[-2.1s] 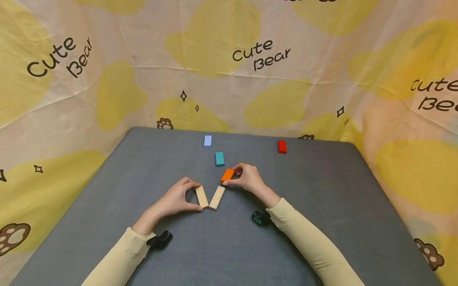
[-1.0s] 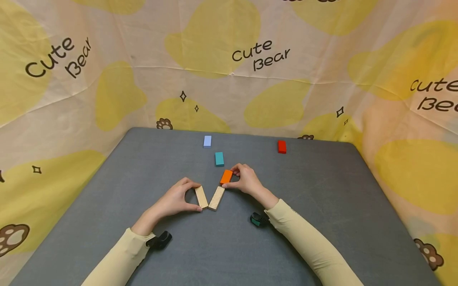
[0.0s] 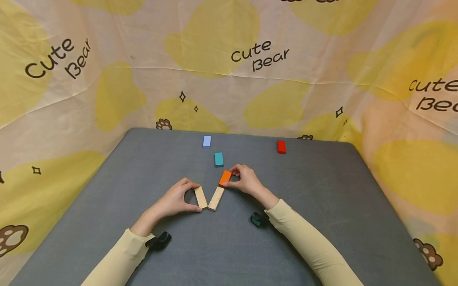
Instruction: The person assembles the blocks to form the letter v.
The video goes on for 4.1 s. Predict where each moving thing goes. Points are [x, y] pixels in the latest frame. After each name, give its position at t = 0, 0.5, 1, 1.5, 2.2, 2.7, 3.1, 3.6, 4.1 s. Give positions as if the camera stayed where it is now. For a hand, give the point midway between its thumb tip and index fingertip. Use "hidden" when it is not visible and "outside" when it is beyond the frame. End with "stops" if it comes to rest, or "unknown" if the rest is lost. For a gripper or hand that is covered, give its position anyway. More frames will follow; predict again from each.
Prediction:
right hand: [224, 179] [224, 179] [224, 179] [223, 180] [224, 179] [232, 172] [245, 163] [263, 151] [276, 146]

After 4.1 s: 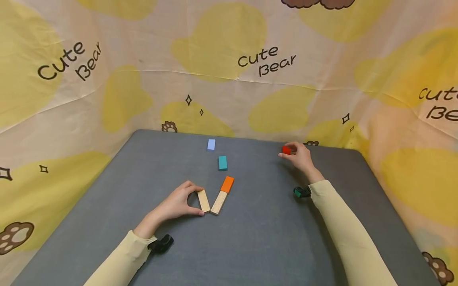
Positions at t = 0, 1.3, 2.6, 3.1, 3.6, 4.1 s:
red block: [286, 151] [285, 153] [286, 153] [283, 153] [278, 155] [270, 157]
right hand: [281, 151] [284, 153] [285, 153] [281, 153] [276, 155] [268, 158]

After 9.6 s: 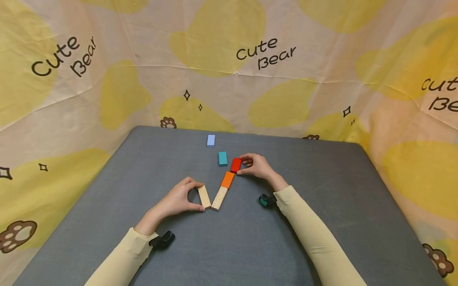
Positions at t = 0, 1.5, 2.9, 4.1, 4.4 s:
left hand: [202, 198] [202, 198] [202, 197] [202, 184] [204, 168]

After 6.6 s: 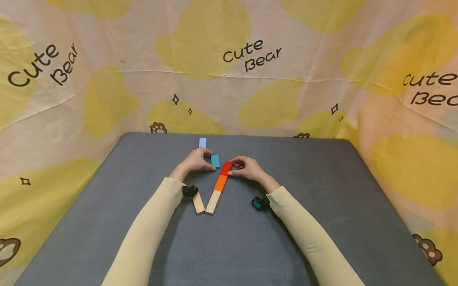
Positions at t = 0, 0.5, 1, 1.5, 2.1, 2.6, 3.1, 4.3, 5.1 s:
teal block: [215, 160] [214, 161] [204, 159] [198, 164] [194, 170] [191, 174] [189, 177] [191, 181] [191, 182]
left hand: [212, 162] [210, 161] [201, 161] [194, 165] [190, 172] unknown

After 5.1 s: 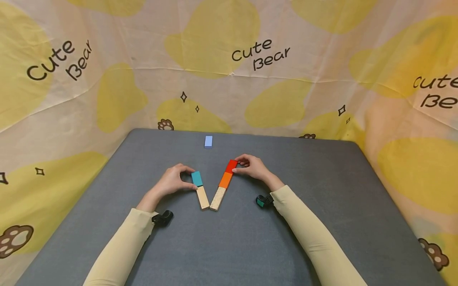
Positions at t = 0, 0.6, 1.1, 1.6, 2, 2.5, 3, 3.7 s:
left hand: [193, 180] [193, 180] [193, 181] [193, 181] [193, 181] [193, 181] [193, 168] [200, 146]

